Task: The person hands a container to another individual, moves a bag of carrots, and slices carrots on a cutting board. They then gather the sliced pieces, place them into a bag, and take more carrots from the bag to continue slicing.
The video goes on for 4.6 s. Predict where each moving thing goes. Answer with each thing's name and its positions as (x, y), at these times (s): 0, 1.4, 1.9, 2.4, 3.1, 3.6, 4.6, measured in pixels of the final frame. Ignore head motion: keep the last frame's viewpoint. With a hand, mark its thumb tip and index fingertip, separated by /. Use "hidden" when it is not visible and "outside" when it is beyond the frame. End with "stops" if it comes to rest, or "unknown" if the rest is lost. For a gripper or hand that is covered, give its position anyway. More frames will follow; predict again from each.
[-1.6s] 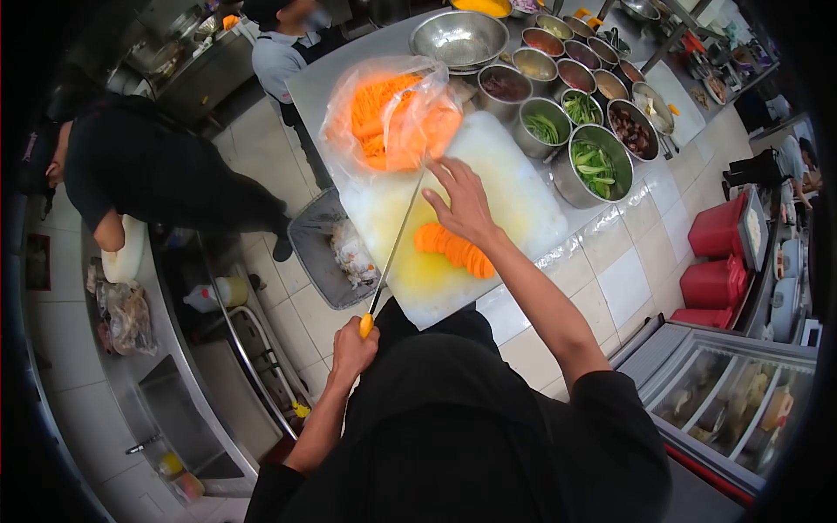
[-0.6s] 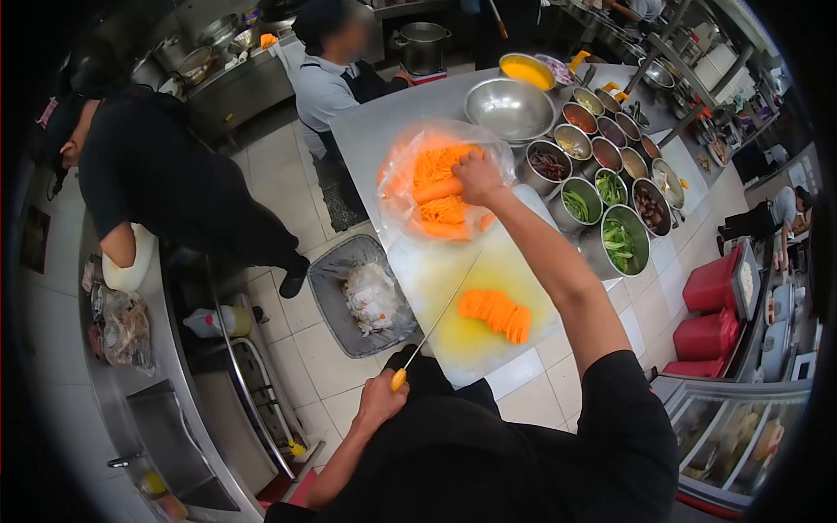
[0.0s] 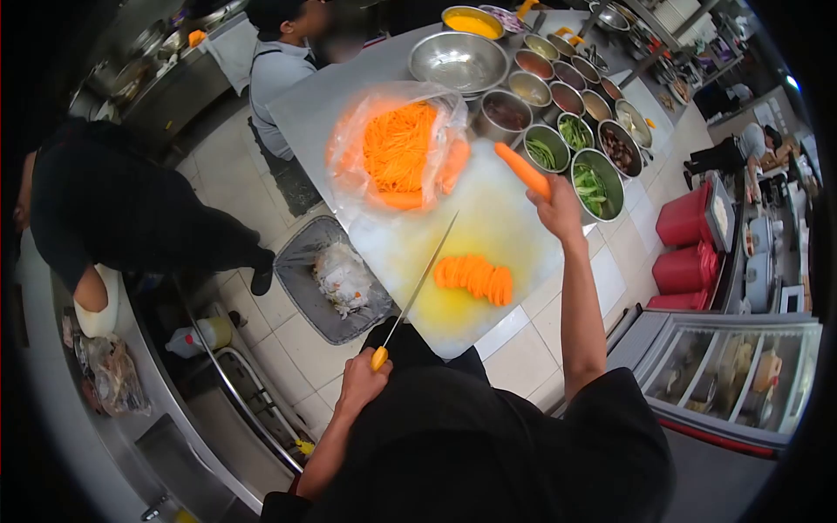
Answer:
long knife with yellow handle: (415, 295) (404, 296) (404, 295) (404, 294) (403, 298) (403, 300) (403, 308)
short peeled carrot: (398, 200) (408, 203) (507, 188) (494, 202) (474, 226) (474, 226) (474, 211)
short peeled carrot: (454, 165) (454, 165) (454, 165) hidden hidden (452, 166) (502, 178)
left hand: (388, 358)/(378, 359) (384, 350)/(374, 349) (384, 349)/(374, 347) (382, 347)/(371, 343) (381, 356)/(372, 354) (389, 366)/(379, 366) (400, 373)/(388, 376)
right hand: (527, 190)/(539, 176) (423, 213)/(424, 189) (510, 200)/(527, 190) (437, 179)/(428, 171) (458, 184)/(449, 179) (451, 172)/(446, 153) (465, 222)/(480, 186)

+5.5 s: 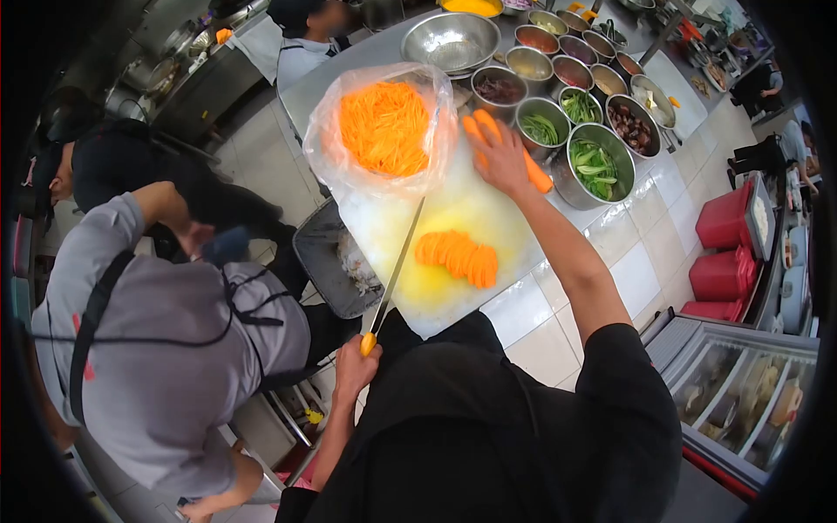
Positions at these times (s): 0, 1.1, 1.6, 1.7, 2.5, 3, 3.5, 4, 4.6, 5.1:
long knife with yellow handle: (391, 284) (400, 284) (416, 242) (422, 236) (426, 223) (429, 224) stops
short peeled carrot: (475, 133) (493, 143) stops
left hand: (377, 343)/(366, 347) (385, 348)/(373, 351) (391, 284)/(390, 306) (395, 277)/(394, 299) (404, 258)/(398, 281) (406, 266)/(399, 287) (409, 264)/(402, 288) (411, 264)/(404, 286) (413, 275)/(404, 295) (413, 264)/(406, 286)
right hand: (475, 153)/(470, 130) (431, 261)/(432, 240) (459, 260)/(438, 245) (458, 265)/(433, 251) stops

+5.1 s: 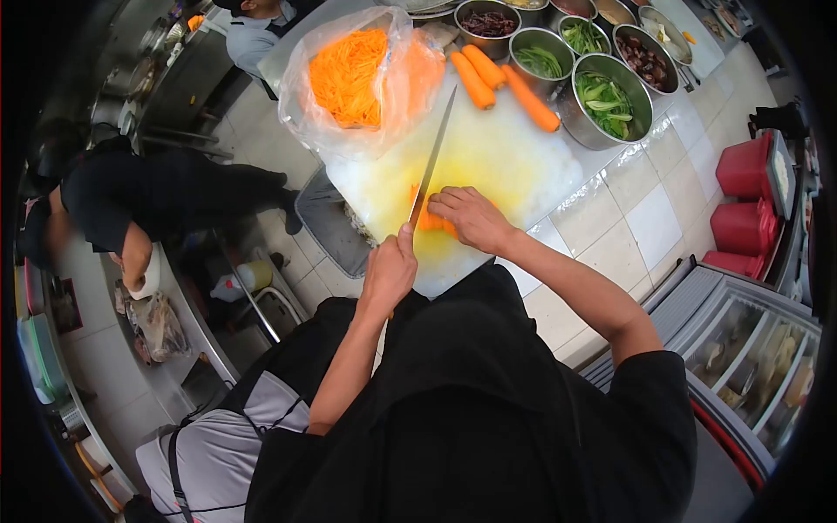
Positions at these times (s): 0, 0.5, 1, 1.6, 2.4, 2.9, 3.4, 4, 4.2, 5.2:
long knife with yellow handle: (426, 179) (429, 185) (433, 170) (429, 190) (432, 186) (435, 172) (434, 173) (434, 186) (439, 167) (438, 187)
left hand: (406, 222)/(404, 245) (412, 235)/(407, 256) (413, 219)/(409, 243) (415, 239)/(410, 261) (417, 238)/(411, 261) (418, 223)/(413, 245) (415, 222)/(410, 248) (418, 237)/(414, 259) (422, 223)/(416, 248) (428, 235)/(420, 258)

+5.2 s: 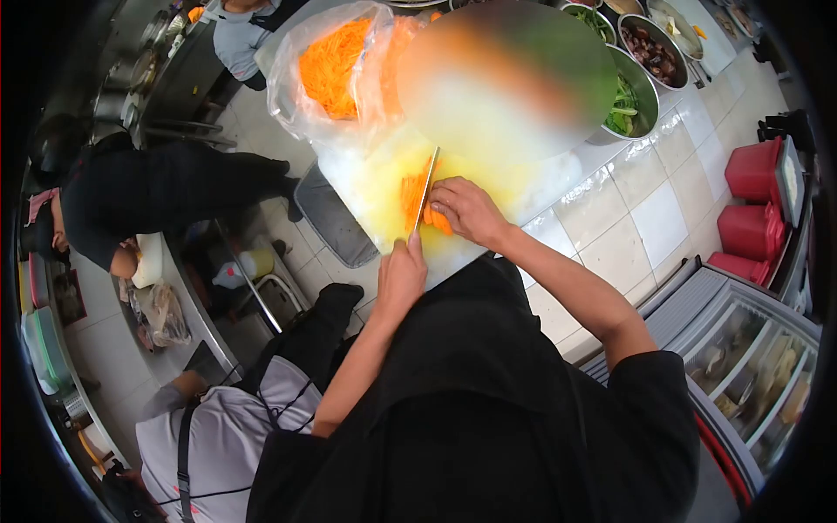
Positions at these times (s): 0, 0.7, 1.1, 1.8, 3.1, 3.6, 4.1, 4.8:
long knife with yellow handle: (429, 180) (431, 180) (432, 174) (436, 168) (437, 161) (438, 179) (440, 176) (442, 187)
left hand: (416, 229)/(410, 251) (419, 230)/(413, 251) (419, 225)/(413, 248) (421, 227)/(417, 248) (419, 212)/(414, 236) (422, 236)/(416, 258) (428, 235)/(420, 254) (427, 246)/(421, 269)
right hand: (439, 205)/(434, 198) (439, 204)/(436, 195) (437, 205)/(436, 197) (438, 206)/(439, 199) (462, 205)/(446, 193) stops

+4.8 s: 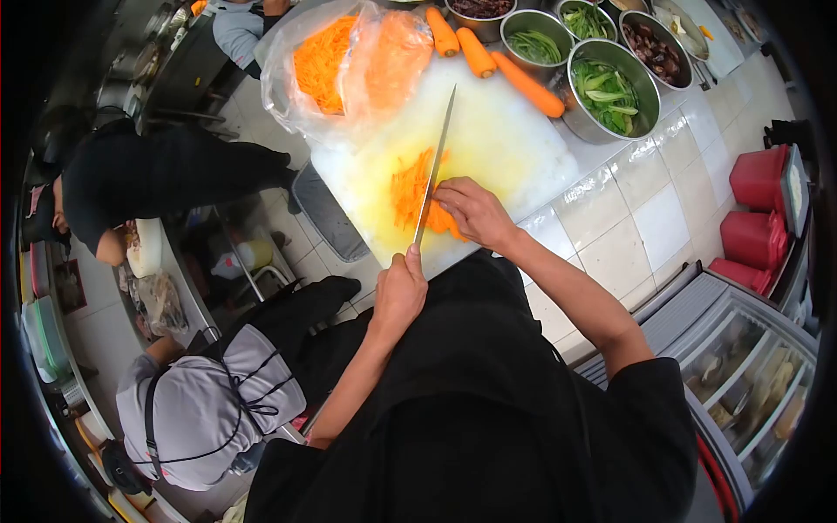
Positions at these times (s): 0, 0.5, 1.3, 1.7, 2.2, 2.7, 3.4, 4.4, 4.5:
long knife with yellow handle: (432, 183) (437, 158) (437, 159) (440, 157) (439, 181) (444, 166) (445, 168) (436, 168) (427, 164)
left hand: (414, 243)/(409, 265) (418, 220)/(412, 241) (420, 213)/(414, 237) (420, 215)/(417, 236) (423, 240)/(418, 263) (429, 223)/(425, 244) (432, 226)/(426, 248) (421, 222)/(421, 244) (410, 217)/(410, 240)

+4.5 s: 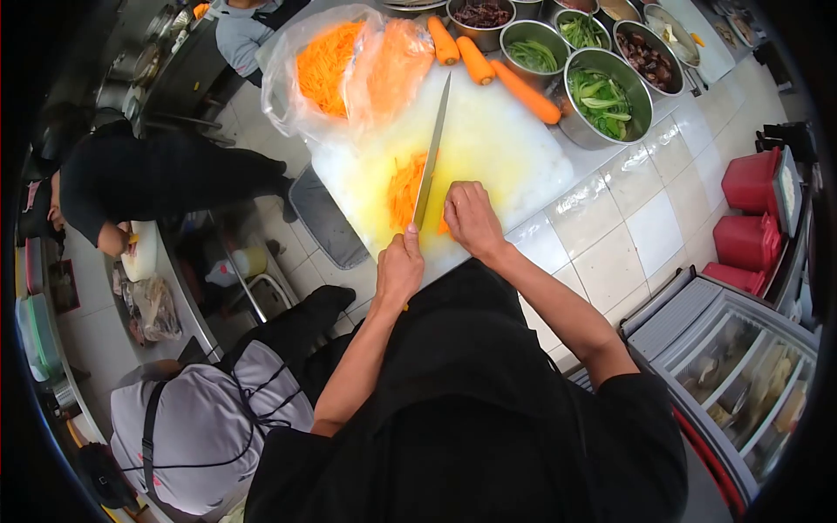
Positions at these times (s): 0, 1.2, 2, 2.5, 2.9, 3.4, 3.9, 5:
left hand: (411, 222)/(411, 245) (393, 231)/(389, 256) (401, 224)/(396, 246) (407, 226)/(401, 249) (410, 220)/(404, 241) (406, 237)/(403, 263) (417, 229)/(409, 248) (418, 228)/(413, 249)
right hand: (448, 202)/(451, 196) (451, 223)/(425, 202) (449, 221)/(426, 203) (446, 216)/(430, 202) (443, 216)/(433, 203) (444, 217)/(432, 204) (443, 216)/(437, 205) (442, 217)/(441, 208)

